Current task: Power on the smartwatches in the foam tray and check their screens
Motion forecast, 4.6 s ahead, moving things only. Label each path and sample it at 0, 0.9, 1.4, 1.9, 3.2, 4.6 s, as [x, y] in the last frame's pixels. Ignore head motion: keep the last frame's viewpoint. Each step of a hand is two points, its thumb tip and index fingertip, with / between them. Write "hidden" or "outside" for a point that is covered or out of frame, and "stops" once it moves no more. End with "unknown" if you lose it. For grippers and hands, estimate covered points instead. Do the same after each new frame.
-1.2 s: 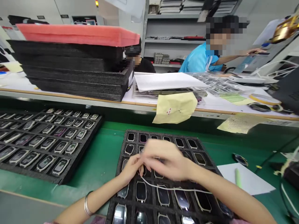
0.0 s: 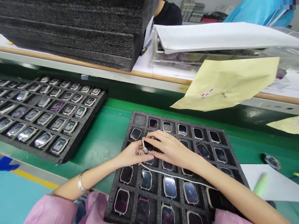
silver smartwatch: [148, 145] [147, 150] [148, 148] [139, 120] stops
purple smartwatch: [153, 124] [153, 124] [153, 124] [153, 124] [150, 149] [150, 152]
left hand: [153, 156]/[152, 147] [151, 153]/[148, 153] [153, 152]/[149, 151] [153, 153]/[149, 152] [157, 153]/[156, 152] [156, 156]/[152, 157]
right hand: [150, 151]/[143, 142] [148, 158]/[144, 142] [149, 155]/[144, 142] [145, 122]/[143, 115] [150, 155]/[147, 141] [150, 162]/[149, 143]

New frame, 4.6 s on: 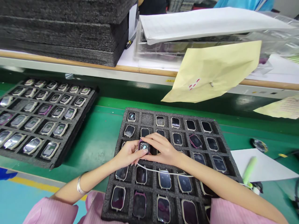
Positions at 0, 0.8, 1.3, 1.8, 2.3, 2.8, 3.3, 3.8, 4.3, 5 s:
black charging puck with white cable: hidden [143, 141] [150, 139] [146, 144] hidden hidden hidden hidden hidden [152, 147]
purple smartwatch: [144, 147] [148, 118] stops
silver smartwatch: [160, 121] [162, 119] [162, 118] [156, 147] [149, 146] [150, 149] [150, 149] [150, 149] [151, 149] [164, 122]
left hand: [149, 150]/[145, 152] [152, 149]/[148, 145] [159, 150]/[157, 147] [159, 163]/[157, 145] [157, 152]/[153, 150] [157, 155]/[153, 155] [157, 155]/[152, 154] [157, 155]/[154, 153] [156, 156]/[154, 153] [160, 157]/[159, 148]
right hand: [143, 156]/[141, 139] [146, 124]/[145, 114] [160, 120]/[159, 115] [154, 153]/[150, 142] [150, 151]/[146, 140] [150, 156]/[148, 142] [150, 157]/[149, 143] [151, 158]/[150, 143] [151, 158]/[150, 144] [166, 125]/[165, 115]

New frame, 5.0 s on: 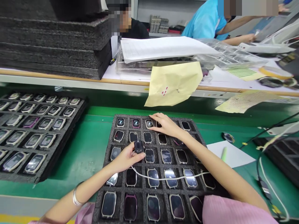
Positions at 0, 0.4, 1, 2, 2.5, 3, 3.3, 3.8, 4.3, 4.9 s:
black charging puck with white cable: [139, 147] [148, 149] hidden hidden [148, 154] [159, 154] [155, 152] hidden hidden hidden
silver smartwatch: [161, 123] [162, 122] [146, 149] [146, 154] [163, 124] stops
silver smartwatch: [172, 125] [172, 125] [172, 125] [172, 125] [174, 126] [176, 127] [165, 144] [154, 153] [154, 154] [153, 156]
left hand: [145, 154]/[145, 147] [155, 161]/[152, 153] [152, 153]/[150, 151] [151, 158]/[149, 156] [154, 164]/[153, 158] [168, 166]/[164, 159] [164, 169]/[161, 156] [161, 159]/[158, 157] [160, 159]/[156, 160] [161, 159]/[156, 160]
right hand: [151, 126]/[149, 117] [159, 126]/[159, 121] [145, 156]/[141, 145] [144, 163]/[142, 149] [162, 128]/[161, 120] [174, 131]/[173, 125] [164, 150]/[165, 140] [154, 161]/[152, 150] [154, 162]/[152, 151] [154, 163]/[152, 150]

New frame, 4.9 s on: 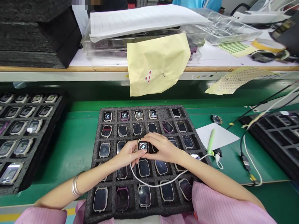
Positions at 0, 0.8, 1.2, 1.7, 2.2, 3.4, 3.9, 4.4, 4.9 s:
silver smartwatch: [143, 147] [165, 113] stops
silver smartwatch: [176, 113] [176, 113] [179, 113] [145, 145] [144, 146] [144, 149] [145, 149] [181, 114] [179, 113]
left hand: [149, 149]/[146, 150] [152, 152]/[149, 150] [152, 153]/[150, 149] [151, 160]/[149, 148] [150, 149]/[146, 150] [150, 154]/[149, 149] [149, 153]/[148, 149] [152, 155]/[150, 149] [152, 156]/[149, 149]
right hand: [143, 154]/[140, 142] [174, 116]/[170, 110] [176, 116]/[175, 112] [143, 153]/[142, 142] [142, 151]/[141, 141] [141, 159]/[141, 144] [142, 157]/[141, 144] [179, 115]/[178, 110] [183, 131]/[181, 124]

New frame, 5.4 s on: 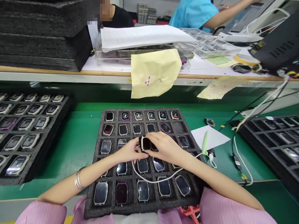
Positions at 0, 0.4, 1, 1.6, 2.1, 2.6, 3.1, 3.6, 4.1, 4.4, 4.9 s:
silver smartwatch: [146, 144] [141, 142] [142, 143] [142, 151] [142, 143] [143, 143] [182, 129] stops
purple smartwatch: [165, 128] [165, 128] [165, 128] [165, 128] [165, 128] [165, 128] [165, 128] [166, 127] [144, 141] [142, 141] [142, 144]
left hand: [149, 157]/[148, 144] [147, 144]/[145, 146] [148, 146]/[144, 147] [146, 155]/[145, 157] [148, 145]/[146, 145] [147, 146]/[147, 144] [150, 150]/[146, 147] [150, 151]/[147, 147] [149, 150]/[147, 144] [146, 144]/[145, 144] [147, 145]/[145, 146]
right hand: [147, 148]/[145, 140] [144, 146]/[140, 138] [142, 150]/[141, 139] [148, 153]/[141, 144] [142, 150]/[140, 138] [142, 149]/[139, 139] [183, 132]/[181, 124] [166, 132]/[161, 125] [143, 149]/[141, 138] [141, 149]/[139, 135] [141, 151]/[139, 138]

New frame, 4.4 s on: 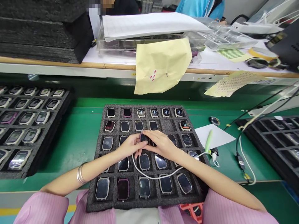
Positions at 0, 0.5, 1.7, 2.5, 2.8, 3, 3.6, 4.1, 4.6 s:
purple smartwatch: [144, 139] [145, 142] [145, 142] hidden hidden hidden [169, 126] stops
silver smartwatch: [153, 126] [153, 126] [153, 126] [154, 127] [153, 127] [154, 127] [145, 140] [144, 142] [145, 144]
left hand: [149, 142]/[147, 142] [150, 143]/[147, 143] [150, 145]/[149, 142] [152, 148]/[149, 143] [152, 149]/[149, 144] [151, 149]/[149, 144] [151, 144]/[147, 145] [150, 145]/[144, 146] [150, 149]/[149, 146]
right hand: [143, 147]/[142, 133] [143, 149]/[142, 135] [143, 149]/[142, 135] [154, 133]/[149, 126] [156, 131]/[149, 124] [152, 132]/[150, 123] [143, 148]/[141, 135] [142, 149]/[140, 137] [143, 153]/[141, 137]

